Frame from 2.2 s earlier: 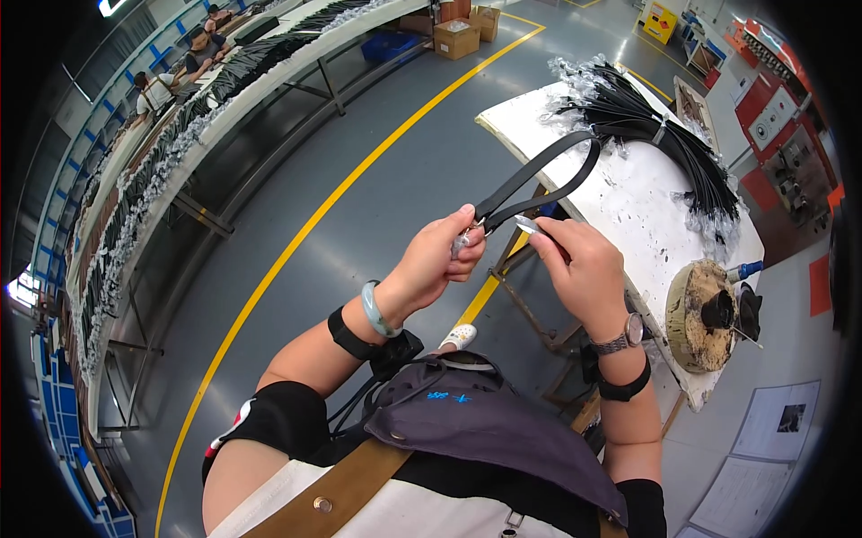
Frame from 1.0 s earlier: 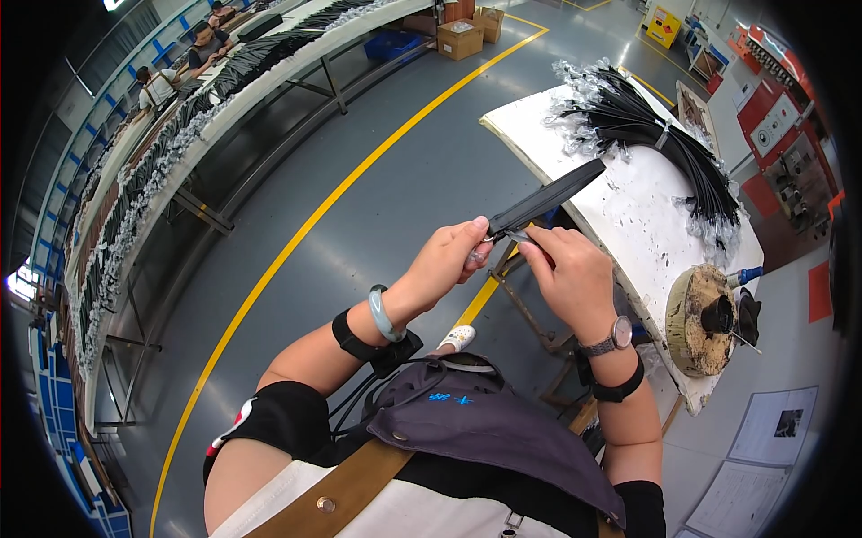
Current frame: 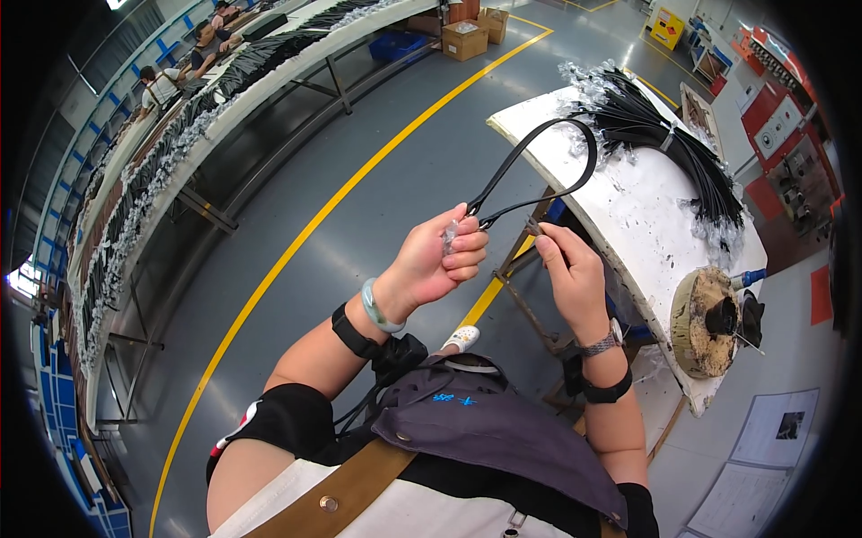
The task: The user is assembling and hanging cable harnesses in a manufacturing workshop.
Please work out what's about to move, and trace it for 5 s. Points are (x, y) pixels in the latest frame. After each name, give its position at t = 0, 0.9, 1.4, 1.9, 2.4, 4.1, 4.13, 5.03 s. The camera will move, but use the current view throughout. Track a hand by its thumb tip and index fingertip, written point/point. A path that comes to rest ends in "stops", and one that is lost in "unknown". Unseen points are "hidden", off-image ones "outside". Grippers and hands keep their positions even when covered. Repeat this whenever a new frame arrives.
black strap with wrapped metal clasps: (580, 124) (580, 140) (585, 145) (584, 146) (560, 83) (592, 86) (593, 86) (615, 92)
small metal thread snips: (535, 229) (513, 228) (513, 228) (520, 227) (558, 207) (563, 211) (562, 211) (610, 240)
left hand: (463, 206)/(453, 232) (470, 208)/(466, 247) (476, 210)/(472, 248) (475, 210)/(471, 248) (449, 187)/(438, 212) (465, 186)/(452, 211) (466, 185)/(453, 210) (478, 187)/(468, 214)
right hand: (545, 238)/(540, 232) (525, 237)/(531, 234) (525, 235)/(532, 234) (527, 227)/(530, 223) (564, 216)/(549, 219) (541, 216)/(537, 225) (540, 219)/(535, 228) (601, 237)/(578, 239)

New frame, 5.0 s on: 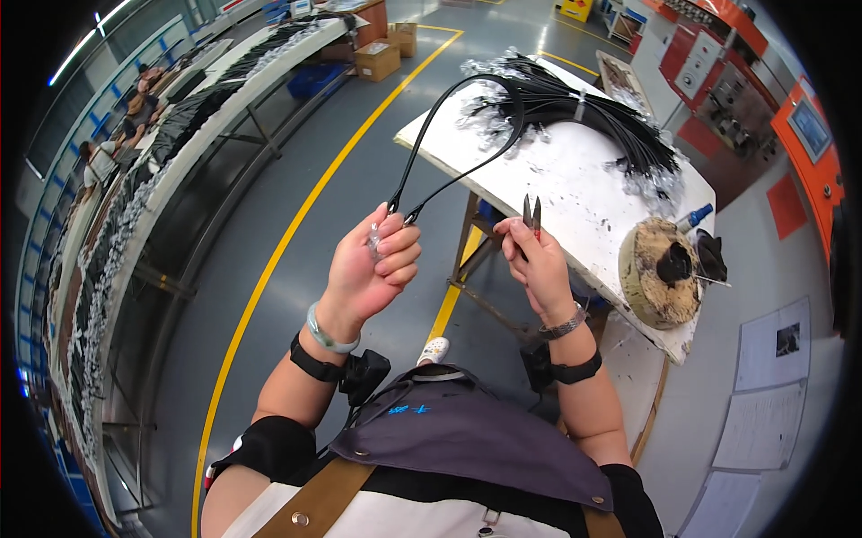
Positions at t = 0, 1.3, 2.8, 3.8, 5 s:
black strap with wrapped metal clasps: (498, 79) (539, 95) (558, 117) (472, 62) (490, 52)
small metal thread snips: (531, 223) (536, 157) (743, 298) hidden hidden
left hand: (386, 207)/(379, 236) (437, 156)/(422, 175) (434, 170)/(421, 187) (392, 143)/(382, 161) (402, 142)/(385, 155)
right hand: (520, 223)/(499, 232) (519, 150)/(497, 152) (726, 291)/(736, 279) (455, 276)/(444, 287) (419, 312)/(412, 312)

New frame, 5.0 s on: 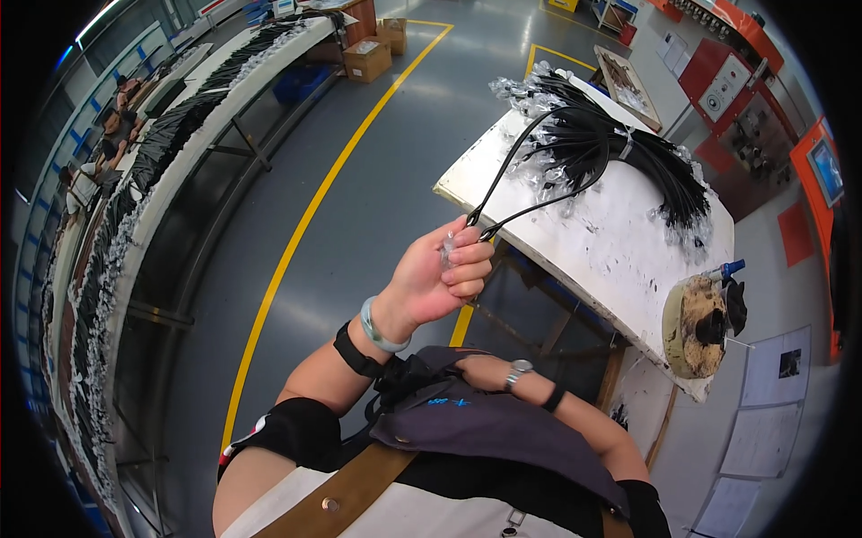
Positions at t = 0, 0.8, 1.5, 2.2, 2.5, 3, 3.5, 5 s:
black strap with wrapped metal clasps: (582, 113) (614, 185) (629, 180) (632, 177) (633, 179) (632, 180) (623, 193) (743, 421)
left hand: (463, 220)/(449, 246) (493, 233)/(494, 275) (487, 236)/(483, 278) (480, 238)/(475, 281) (482, 239)/(476, 280) (484, 240)/(478, 283) (487, 248)/(478, 287) (576, 357)/(575, 358)
right hand: (460, 371)/(451, 368) (565, 278)/(570, 273) (560, 283)/(564, 276) (555, 284)/(557, 273) (562, 283)/(559, 271) (563, 285)/(551, 269) (586, 270)/(589, 254) unknown

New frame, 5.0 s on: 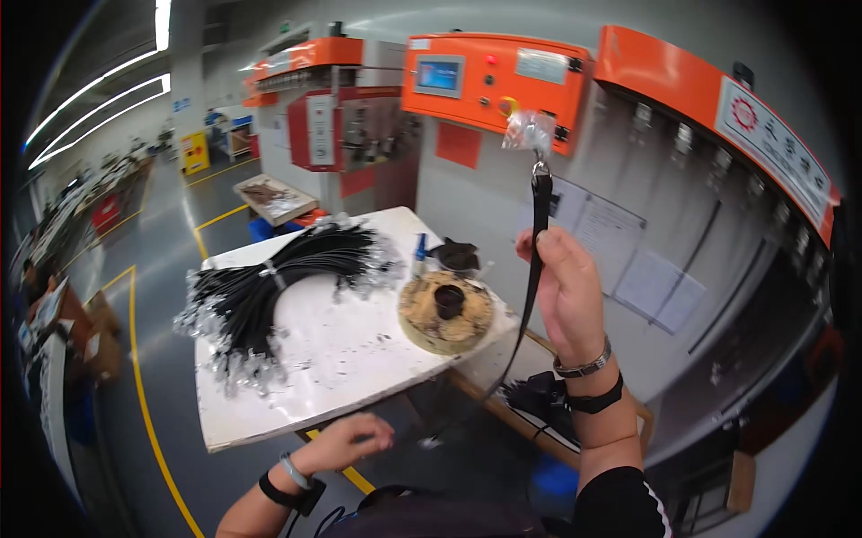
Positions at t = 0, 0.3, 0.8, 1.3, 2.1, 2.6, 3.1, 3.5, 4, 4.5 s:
black strap with wrapped metal clasps: (525, 323) (594, 338) (649, 356) (707, 330) (749, 347) (753, 343) (762, 346) (766, 343) hidden hidden
black strap with wrapped ends: hidden (733, 289) (733, 289) (733, 289) (733, 289) (733, 289) (733, 289) (733, 289) (724, 294) (695, 317)
left hand: (387, 445)/(389, 444) (560, 322)/(562, 320) (682, 306)/(681, 302) (742, 299)/(739, 298) (783, 313)/(781, 312) (792, 302)/(790, 301) (795, 302)/(793, 302) (766, 289)/(763, 286) (749, 272)/(741, 252) (729, 277)/(727, 288)
right hand: (546, 236)/(523, 239) (615, 289)/(603, 291) (678, 317)/(677, 316) (802, 295)/(806, 286) (820, 252)/(815, 259) (820, 250)/(815, 258) (813, 273)/(814, 266) (808, 291)/(817, 281) (767, 228)/(768, 223) (777, 214)/(779, 212)

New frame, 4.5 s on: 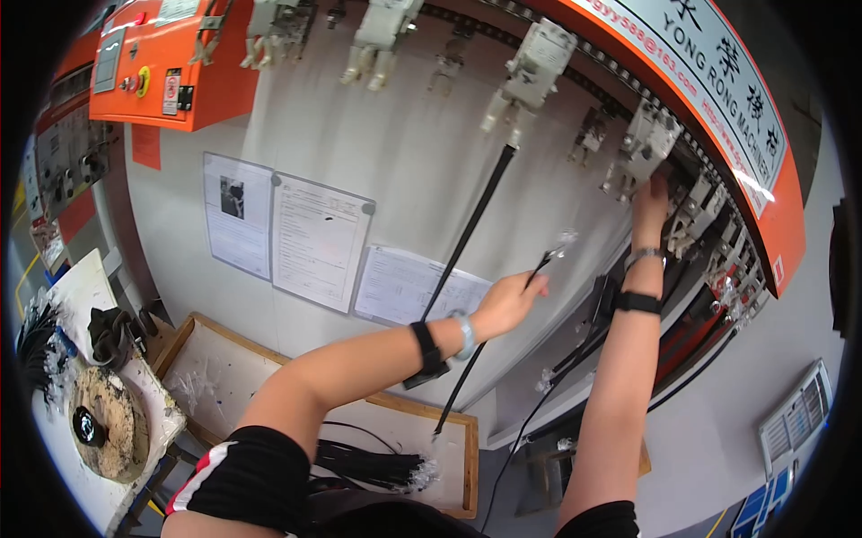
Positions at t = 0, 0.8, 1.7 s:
black strap with wrapped ends: (481, 347) (400, 319) (334, 452)
black strap with wrapped ends: (465, 235) (396, 330) (328, 465)
left hand: (542, 280)/(540, 293) (452, 221)/(454, 235) (280, 432)/(284, 441)
right hand: (642, 167)/(645, 164) (514, 115)/(528, 105) (400, 467)/(408, 468)

